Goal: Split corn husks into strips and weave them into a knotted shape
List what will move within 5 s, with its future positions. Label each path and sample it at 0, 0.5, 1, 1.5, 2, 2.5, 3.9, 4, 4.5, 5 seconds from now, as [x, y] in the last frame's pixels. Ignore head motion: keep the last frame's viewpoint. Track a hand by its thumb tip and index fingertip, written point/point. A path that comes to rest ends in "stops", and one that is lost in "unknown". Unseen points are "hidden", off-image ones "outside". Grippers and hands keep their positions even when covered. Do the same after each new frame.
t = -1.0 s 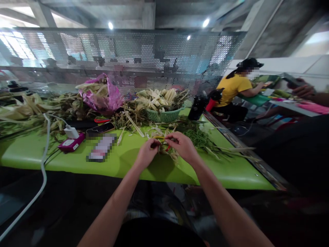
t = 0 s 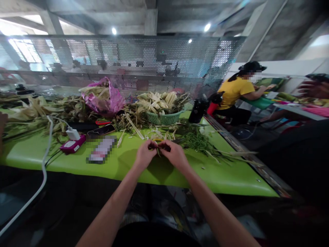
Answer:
right hand: [161, 150]/[158, 146] [164, 149]/[161, 146] [165, 146]/[161, 145] [164, 149]/[161, 147] [165, 147]/[162, 146] [165, 148]/[163, 147] [168, 148]/[164, 145] [169, 149]/[164, 147] [169, 149]/[167, 149] [165, 147]/[165, 148]

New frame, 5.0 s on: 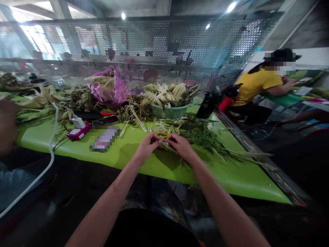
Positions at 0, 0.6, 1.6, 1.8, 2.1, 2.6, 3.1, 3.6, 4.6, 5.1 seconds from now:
left hand: [163, 141]/[159, 141] [160, 140]/[157, 138] [163, 138]/[161, 138] [162, 139]/[160, 139] [163, 139]/[161, 139] [163, 142]/[160, 139] [160, 142]/[164, 140] [164, 143]/[163, 143] [159, 140]/[158, 142] [156, 137]/[156, 139]
right hand: [168, 141]/[168, 142] [166, 141]/[166, 141] [178, 136]/[176, 132] [172, 137]/[169, 132] [165, 141]/[165, 140] [167, 140]/[168, 141] stops

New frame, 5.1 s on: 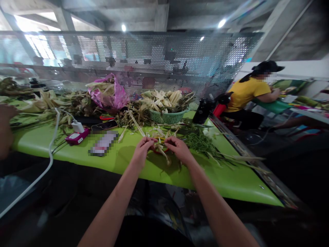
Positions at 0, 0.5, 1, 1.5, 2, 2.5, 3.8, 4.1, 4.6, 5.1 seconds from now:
left hand: [154, 141]/[154, 144] [154, 138]/[154, 142] [159, 141]/[158, 137] [161, 143]/[158, 141] [163, 146]/[159, 144] [161, 144]/[159, 144] [161, 144]/[160, 144] [158, 145]/[157, 143] [159, 144]/[159, 143] [158, 142]/[158, 141]
right hand: [165, 144]/[165, 144] [165, 143]/[164, 143] [165, 144]/[164, 142] [165, 144]/[164, 142] [164, 145]/[164, 146] [164, 145]/[165, 145] [164, 143]/[165, 141] [163, 146]/[161, 141] [164, 146]/[161, 143] [160, 148]/[161, 144]

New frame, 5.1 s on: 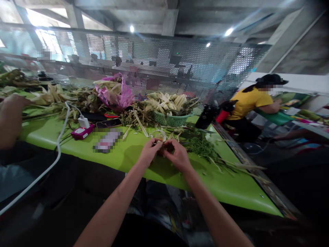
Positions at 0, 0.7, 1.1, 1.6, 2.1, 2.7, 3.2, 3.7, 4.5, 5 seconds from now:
woven corn husk strips: [162, 145] [160, 144] [162, 145] [162, 145] [162, 146] [157, 148] [154, 145] stops
red and yellow handled scissors: hidden hidden hidden hidden hidden [171, 145] [174, 142] [166, 135] [185, 152] [173, 163]
left hand: [163, 143]/[162, 143] [161, 143]/[159, 143] [161, 144]/[160, 143] [160, 144]/[159, 143] [161, 143]/[160, 143] [158, 142]/[158, 143] [156, 139]/[155, 142] [155, 139]/[154, 141] [153, 137]/[152, 140] [153, 138]/[152, 140]
right hand: [164, 150]/[165, 146] [162, 150]/[164, 145] [168, 146]/[167, 145] [164, 148]/[164, 147] [167, 145]/[168, 146] [187, 145]/[185, 146] [186, 143]/[183, 140] [165, 135]/[164, 133] [196, 150]/[188, 143] [179, 165]/[176, 157]

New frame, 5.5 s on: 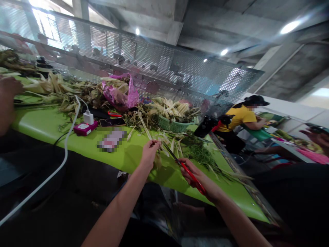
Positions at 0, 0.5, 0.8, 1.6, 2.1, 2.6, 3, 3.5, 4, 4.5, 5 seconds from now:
woven corn husk strips: [159, 150] [161, 149] [160, 149] [161, 148] [164, 148] [167, 147] [169, 147] [169, 148] [170, 145] [169, 146] [169, 148]
red and yellow handled scissors: [184, 167] [178, 162] [178, 162] [191, 154] [202, 158] stops
left hand: [161, 142]/[159, 143] [163, 143]/[161, 144] [163, 143]/[161, 145] [163, 144]/[161, 144] [165, 146]/[163, 144] [169, 148]/[166, 147] [170, 149]/[166, 146] [169, 149]/[166, 145] [171, 153]/[165, 140] [170, 148]/[168, 145] [170, 147]/[167, 146]
right hand: [181, 168]/[177, 162] [175, 161]/[173, 158] [173, 162]/[173, 159] [189, 154]/[188, 147] [177, 148]/[173, 145] [174, 145]/[172, 147] [173, 149]/[171, 149] [173, 148]/[172, 150] [177, 147]/[176, 150] [173, 148]/[173, 146] [173, 149]/[172, 150]

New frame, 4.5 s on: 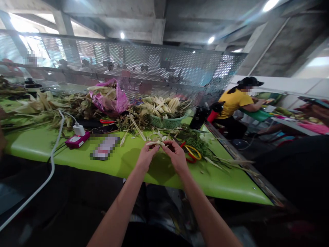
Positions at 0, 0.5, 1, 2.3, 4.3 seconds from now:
right hand: [164, 146]/[164, 143] [164, 147]/[164, 147] [166, 146]/[166, 148] [166, 147]/[167, 149] [192, 155]/[190, 148]

